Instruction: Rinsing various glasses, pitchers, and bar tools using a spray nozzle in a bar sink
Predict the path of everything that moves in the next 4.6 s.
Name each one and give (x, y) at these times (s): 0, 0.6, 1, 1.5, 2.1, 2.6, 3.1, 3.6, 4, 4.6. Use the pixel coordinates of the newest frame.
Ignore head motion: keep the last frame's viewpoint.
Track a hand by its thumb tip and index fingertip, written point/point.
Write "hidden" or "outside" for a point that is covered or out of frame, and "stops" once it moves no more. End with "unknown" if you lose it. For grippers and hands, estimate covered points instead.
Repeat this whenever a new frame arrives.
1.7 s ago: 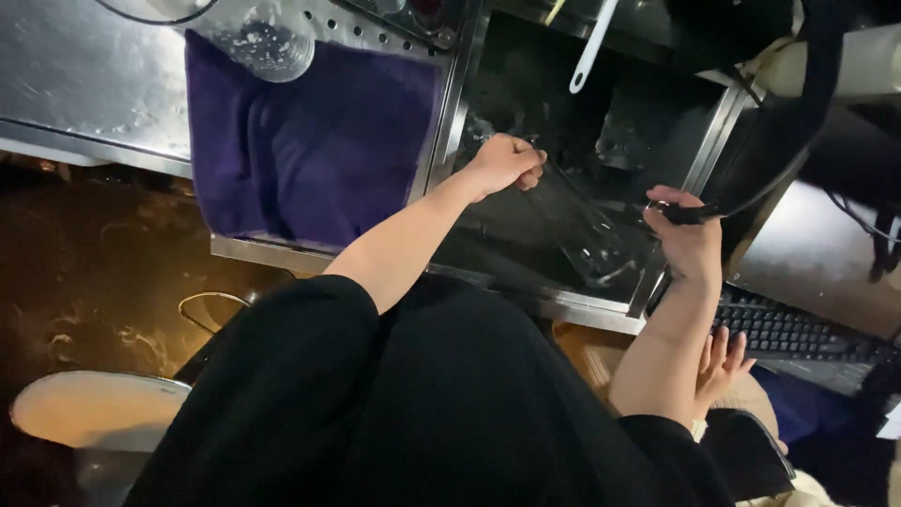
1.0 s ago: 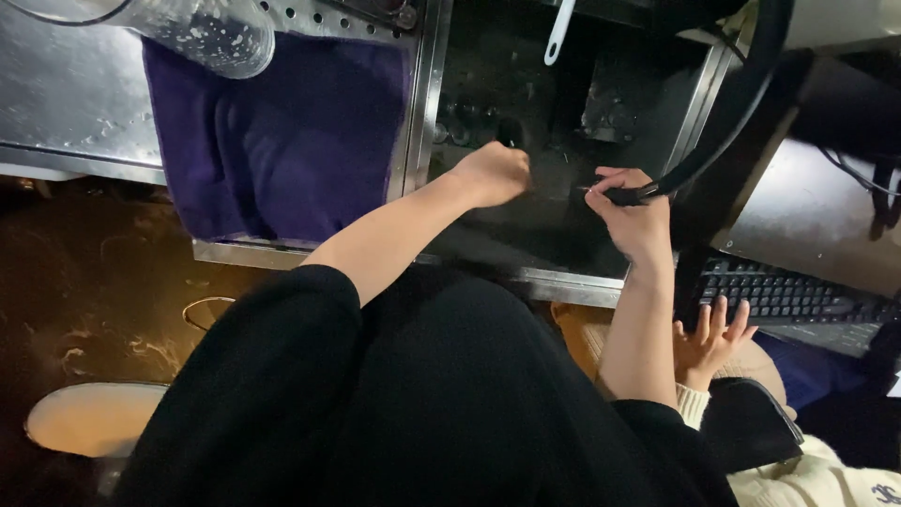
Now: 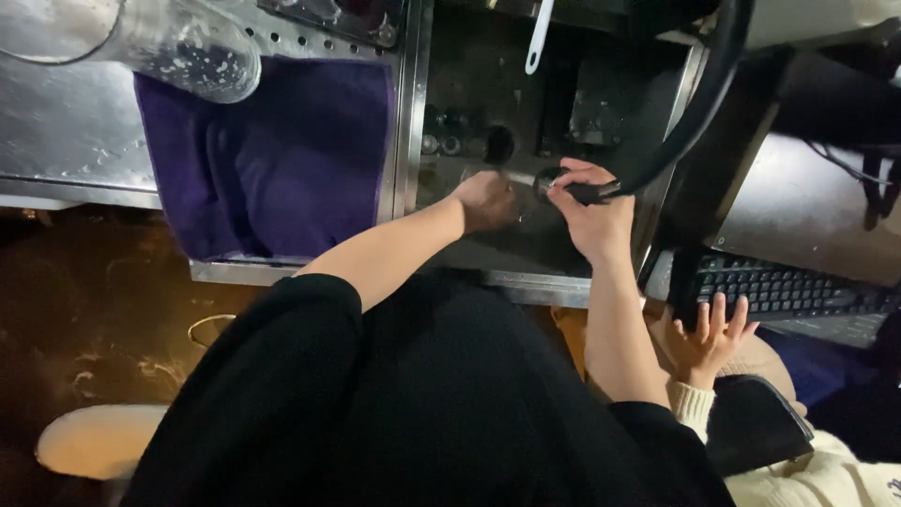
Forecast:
tall clear glass carafe: (498, 200) (505, 199) (526, 184) (529, 194) (529, 194) (570, 210) (574, 200) (498, 209) (202, 199) outside
black spray hose with metal nozzle: (708, 99) (710, 82) (736, 32) (736, 32) (784, 25) (786, 25) (776, 40) (794, 41) hidden hidden
left hand: (505, 204)/(490, 210) (512, 202)/(501, 207) (533, 197)/(538, 175) (540, 195)/(537, 198) (501, 157)/(500, 175) (497, 147)/(507, 164) (486, 145)/(485, 160) (421, 180)/(425, 199) (138, 271)/(144, 287) outside
right hand: (552, 189)/(559, 185) (584, 188)/(598, 156) outside outside (772, 72)/(750, 83) (778, 69)/(754, 84) (766, 80)/(743, 92) (770, 88)/(820, 69) (447, 192)/(455, 163) (328, 207)/(325, 176)

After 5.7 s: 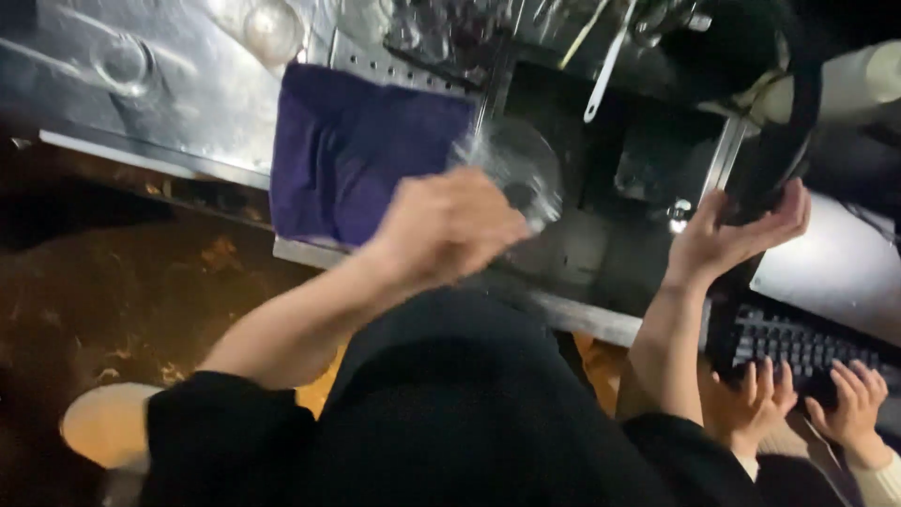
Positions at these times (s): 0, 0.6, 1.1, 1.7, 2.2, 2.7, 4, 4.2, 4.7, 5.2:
tall clear glass carafe: (507, 180) (537, 239) (553, 230) (533, 225) (536, 232) (541, 233) (536, 229) (535, 243) (536, 230) (537, 214)
black spray hose with metal nozzle: (800, 120) (775, 110) (782, 102) (720, 105) (719, 99) (728, 94) (725, 105) (712, 141) (724, 152) (721, 122)
left hand: (513, 206)/(482, 237) (520, 245)/(518, 249) (537, 239)/(544, 241) (549, 232)/(533, 238) (547, 238)/(532, 249) (539, 248)/(533, 241) (532, 237)/(534, 235) (537, 252)/(528, 254) (543, 232)/(545, 227) (550, 229)/(555, 212)
right hand: (723, 184)/(785, 179) (745, 56)/(746, 49) (784, 200)/(725, 155) (575, 201)/(582, 217) (572, 200)/(579, 216) (576, 198)/(585, 213) (579, 195)/(585, 212) (589, 204)/(591, 219) (601, 202)/(601, 216) (581, 196)/(586, 208)

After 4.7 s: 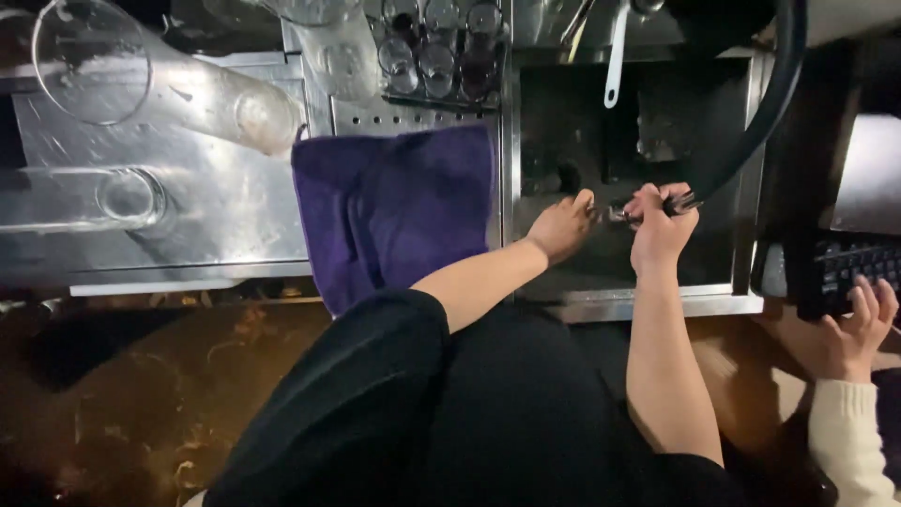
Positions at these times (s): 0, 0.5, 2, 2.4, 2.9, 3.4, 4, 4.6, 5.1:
tall clear glass carafe: (580, 225) (578, 208) (594, 201) (591, 206) (581, 219) (578, 229) (574, 205) (609, 227) (668, 234)
black spray hose with metal nozzle: (774, 101) (763, 71) (789, 49) (790, 47) (777, 70) (773, 63) (802, 60) (815, 45) (811, 51)
left hand: (586, 224)/(587, 218) (593, 220)/(593, 201) (600, 203)/(606, 198) (597, 209)/(607, 196) (588, 205)/(583, 219) (585, 233)/(578, 242) (580, 200)/(588, 205) (577, 178)/(569, 191) (581, 171)/(594, 186)
right hand: (650, 185)/(656, 200) (625, 183)/(636, 195) (640, 174)/(649, 181) (638, 175)/(648, 184) (634, 184)/(645, 194) (634, 185)/(643, 197) (681, 173)/(694, 180) (706, 167)/(710, 179) (704, 168)/(698, 167)

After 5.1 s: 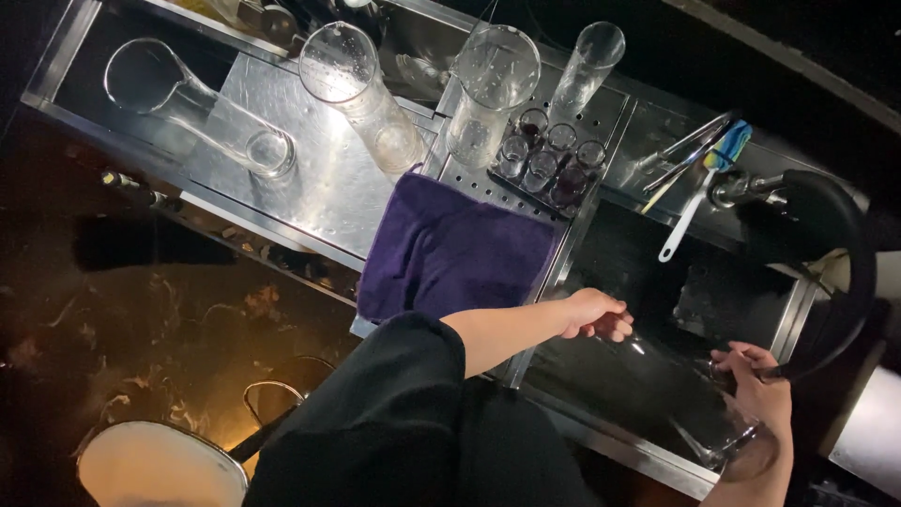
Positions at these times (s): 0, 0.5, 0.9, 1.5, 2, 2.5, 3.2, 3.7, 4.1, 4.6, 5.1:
tall clear glass carafe: (683, 394) (629, 336) (609, 349) (600, 353) (600, 349) (598, 348) (603, 339) (599, 350) (599, 358) (598, 356) (599, 349)
black spray hose with metal nozzle: (856, 296) (861, 295) (858, 297) (833, 292) (829, 289) (829, 293) (812, 317) (794, 339) (811, 320) (816, 312) (825, 296)
left hand: (624, 304)/(630, 322) (645, 327)/(628, 334) (614, 352)/(599, 357) (605, 360)/(586, 365) (603, 365)/(601, 349) (606, 361)/(608, 346) (617, 341)/(610, 343) (604, 357)/(597, 361) (608, 368)/(591, 366) (604, 372)/(595, 367) (593, 363)/(603, 354)
right hand: (734, 352)/(729, 349) (727, 349)/(733, 344) (719, 350)/(723, 369) (684, 342)/(673, 369) (682, 342)/(669, 368) (678, 342)/(672, 372) (681, 338)/(672, 365) (678, 336)/(673, 360) (678, 334)/(672, 351) (675, 338)/(675, 351) (673, 343)/(667, 364)

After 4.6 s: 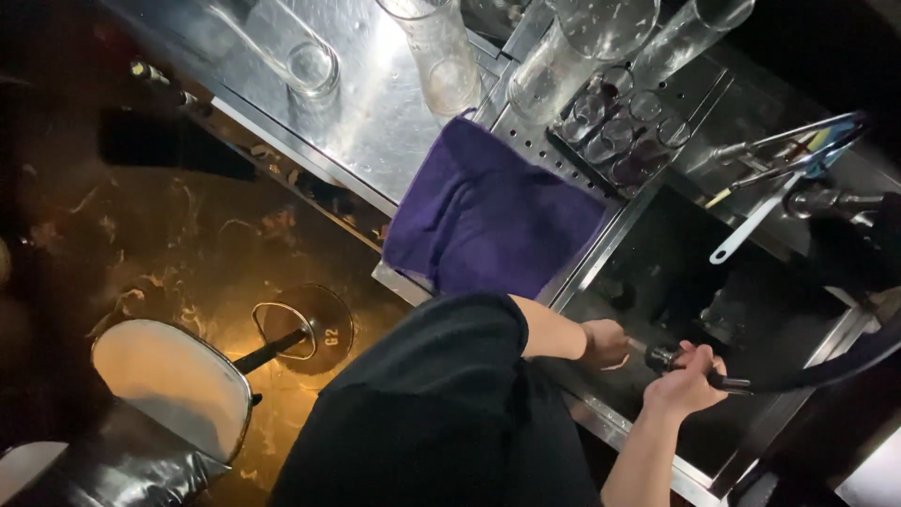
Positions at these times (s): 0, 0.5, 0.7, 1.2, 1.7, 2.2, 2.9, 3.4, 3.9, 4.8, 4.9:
tall clear glass carafe: (614, 348) (617, 341) (620, 341) (610, 348) (610, 350) (619, 346) (625, 341) (631, 339) (636, 342) (635, 350) (635, 351)
black spray hose with metal nozzle: (873, 355) (888, 341) (892, 333) (890, 323) (895, 323) (897, 323) outside outside (900, 319) stops
left hand: (617, 365)/(608, 358) (607, 354)/(619, 347) (603, 356)/(631, 348) (604, 363)/(605, 362) (616, 370)/(602, 362) (615, 368)/(612, 362) (602, 369)/(603, 358) (613, 363)/(614, 356) (607, 356)/(615, 349) (628, 374)/(623, 359) (620, 374)/(615, 360)
right hand: (705, 350)/(702, 362) (701, 354)/(690, 373) (703, 351)/(689, 364) (694, 355)/(682, 373) (697, 356)/(683, 373) (700, 355)/(683, 372) (707, 354)/(701, 378) (708, 350)/(717, 367) (707, 352)/(703, 365) (708, 354)/(690, 369) (708, 356)/(690, 372)

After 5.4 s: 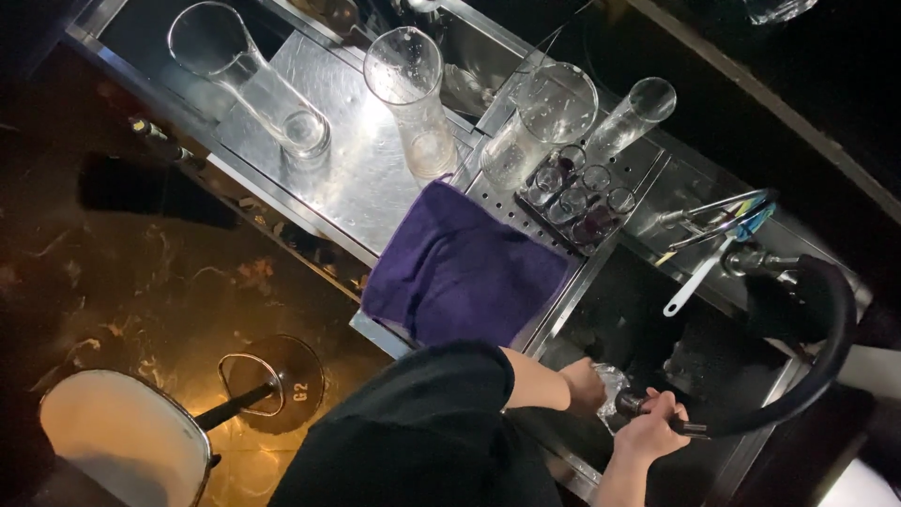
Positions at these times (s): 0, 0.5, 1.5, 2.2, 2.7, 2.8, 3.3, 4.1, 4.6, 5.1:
left hand: (594, 418)/(587, 402) (596, 414)/(585, 403) (584, 411)/(583, 403) (584, 408)/(584, 403) (589, 414)/(584, 400) (592, 415)/(584, 400) (592, 414)/(582, 404) (599, 419)/(609, 396) (593, 418)/(591, 406) (582, 413)/(584, 407)

